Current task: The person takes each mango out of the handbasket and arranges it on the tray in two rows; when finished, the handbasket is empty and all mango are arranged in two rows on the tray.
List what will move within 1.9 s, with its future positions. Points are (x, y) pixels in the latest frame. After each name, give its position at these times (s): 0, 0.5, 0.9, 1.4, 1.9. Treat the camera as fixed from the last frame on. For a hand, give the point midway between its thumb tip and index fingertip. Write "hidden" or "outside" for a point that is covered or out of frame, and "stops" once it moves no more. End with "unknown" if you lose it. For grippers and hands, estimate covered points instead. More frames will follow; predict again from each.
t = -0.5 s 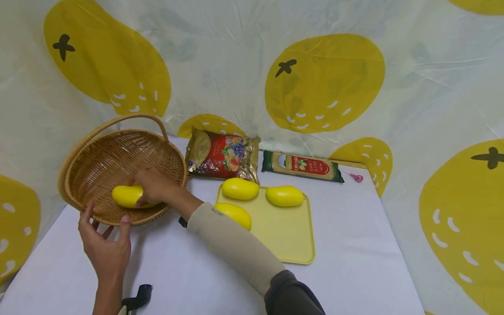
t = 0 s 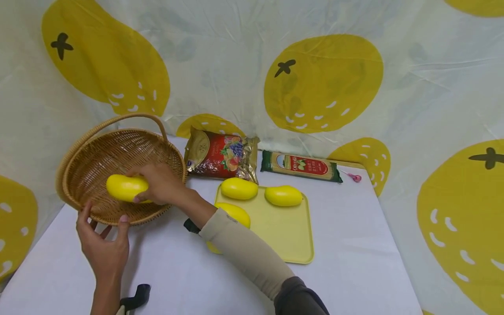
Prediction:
yellow mango: (128, 188) (136, 181) (158, 182) (198, 185) (234, 193)
left hand: (110, 209) (109, 209) (107, 208) (100, 202) (98, 202)
right hand: (132, 189) (140, 182) (162, 183) (203, 187) (239, 193)

